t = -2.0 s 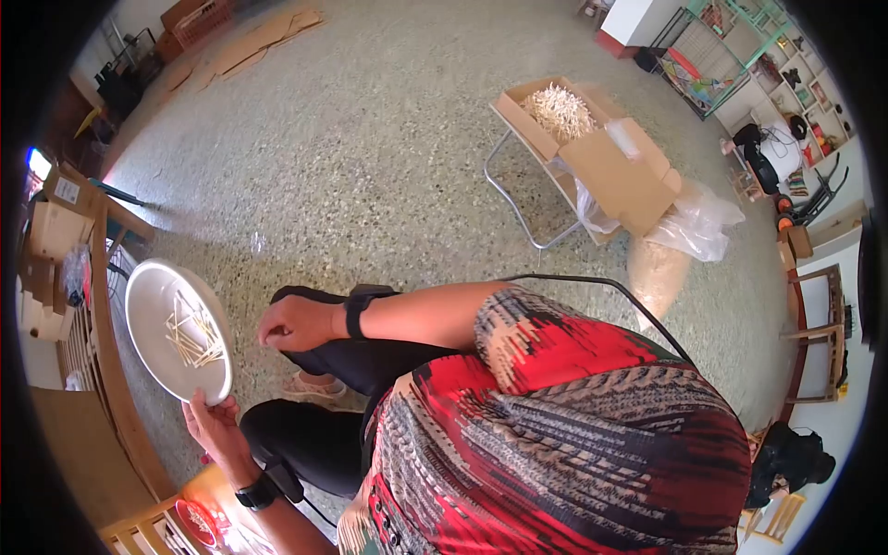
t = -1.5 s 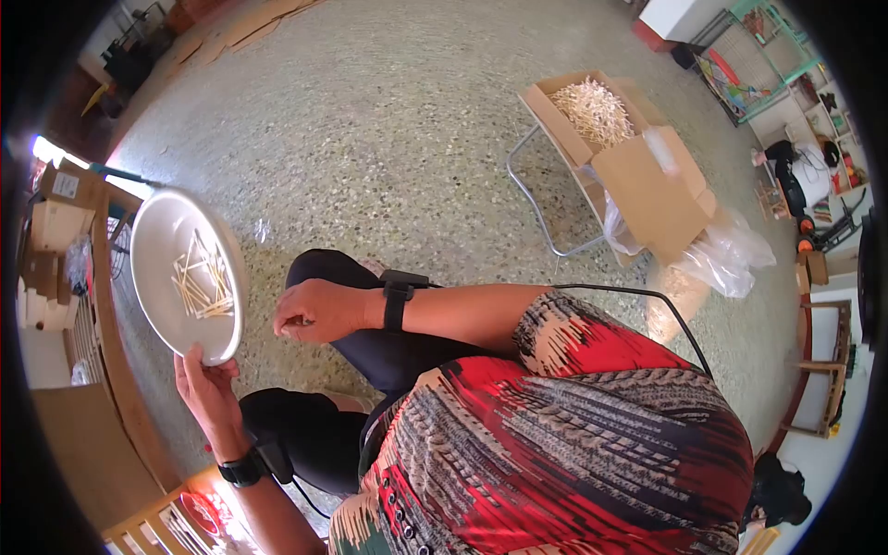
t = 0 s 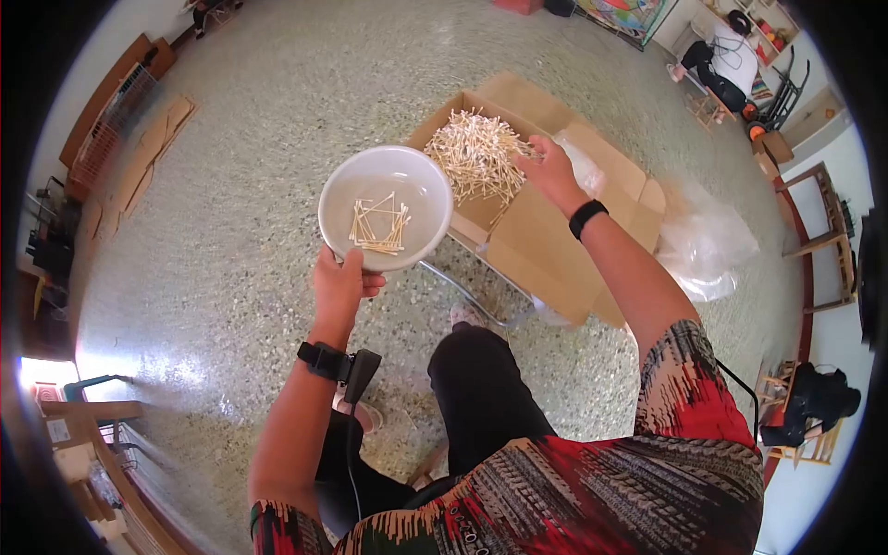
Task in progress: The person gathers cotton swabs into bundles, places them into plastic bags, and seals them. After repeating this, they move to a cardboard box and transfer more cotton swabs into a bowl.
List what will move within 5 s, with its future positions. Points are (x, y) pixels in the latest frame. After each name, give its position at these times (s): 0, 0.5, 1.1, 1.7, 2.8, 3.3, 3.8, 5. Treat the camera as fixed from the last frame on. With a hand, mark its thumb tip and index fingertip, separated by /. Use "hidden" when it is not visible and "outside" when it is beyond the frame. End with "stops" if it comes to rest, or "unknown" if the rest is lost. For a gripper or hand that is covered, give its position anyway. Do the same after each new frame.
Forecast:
white plastic bowl: (386, 208) (391, 177) (419, 157) (451, 168) (451, 181) (449, 185) (452, 182) (468, 183)
handful of cotton swabs: hidden (465, 132) (480, 140) (454, 149) (458, 179) (457, 182) (460, 180) hidden
handful of cotton swabs: hidden hidden hidden hidden hidden (464, 141) (480, 130) hidden
left hand: (354, 250)/(357, 246) (360, 207)/(356, 205) (392, 179)/(387, 172) (431, 182)/(421, 172) (423, 199)/(417, 196) (420, 205)/(417, 200) (427, 200)/(421, 196) (450, 198)/(444, 198)
right hand: (512, 156)/(528, 140) (451, 149)/(482, 118) (485, 162)/(494, 140) (464, 169)/(470, 141) (469, 152)/(468, 122) (462, 167)/(473, 135) (488, 146)/(495, 128) (494, 159)/(493, 143)

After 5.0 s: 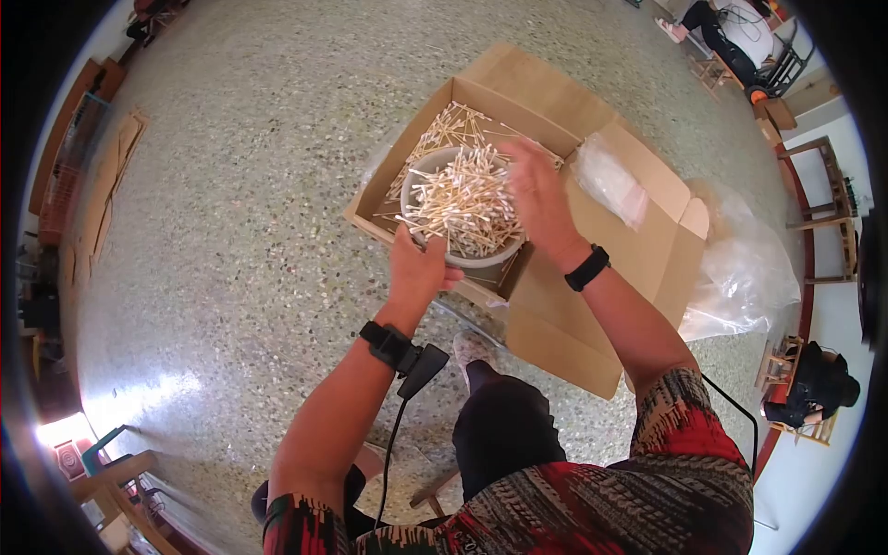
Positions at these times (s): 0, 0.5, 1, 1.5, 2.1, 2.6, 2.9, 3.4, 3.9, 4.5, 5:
white plastic bowl: (465, 207) (472, 198) (484, 204) (478, 200) (448, 190) (471, 189) (475, 201) (481, 197) (482, 198) (452, 210) (361, 353)
left hand: (440, 237)/(431, 230) (446, 236)/(438, 226) (457, 235)/(453, 228) (453, 236)/(444, 223) (419, 229)/(408, 215) (431, 230)/(426, 218) (436, 236)/(434, 233) (443, 226)/(441, 221) (435, 252)/(434, 254) (396, 248)/(358, 212) (290, 408)/(300, 393)
right hand: (505, 177)/(501, 147) (518, 164)/(519, 139) (465, 197)/(464, 150) (475, 221)/(463, 185) (541, 167)/(532, 153) (544, 172)/(522, 158) (535, 188)/(519, 175) (546, 192)/(531, 182) (547, 194)/(536, 187) (525, 210)/(511, 206) (441, 321)/(427, 288)

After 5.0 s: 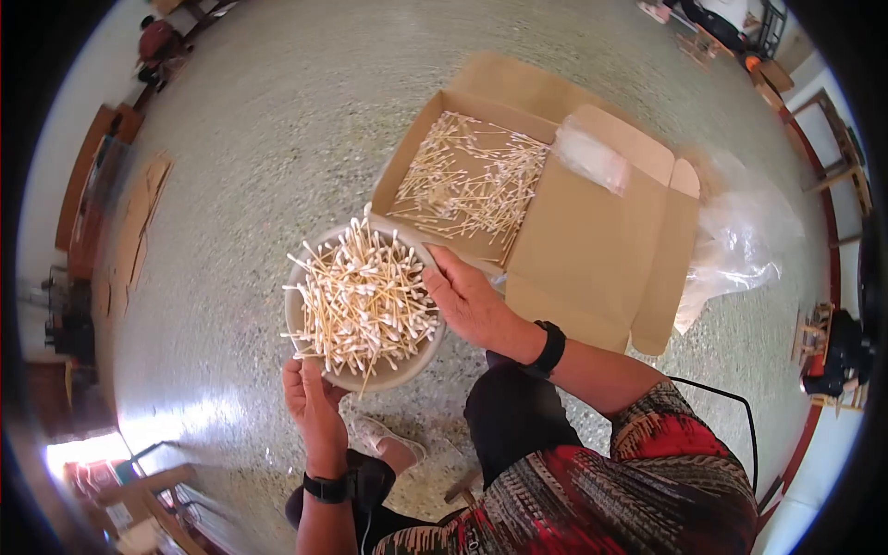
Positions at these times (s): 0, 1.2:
white plastic bowl: (365, 308) (304, 446)
left hand: (306, 361)/(316, 352) (332, 512)/(327, 501)
right hand: (427, 273)/(417, 251) (279, 274)/(279, 305)

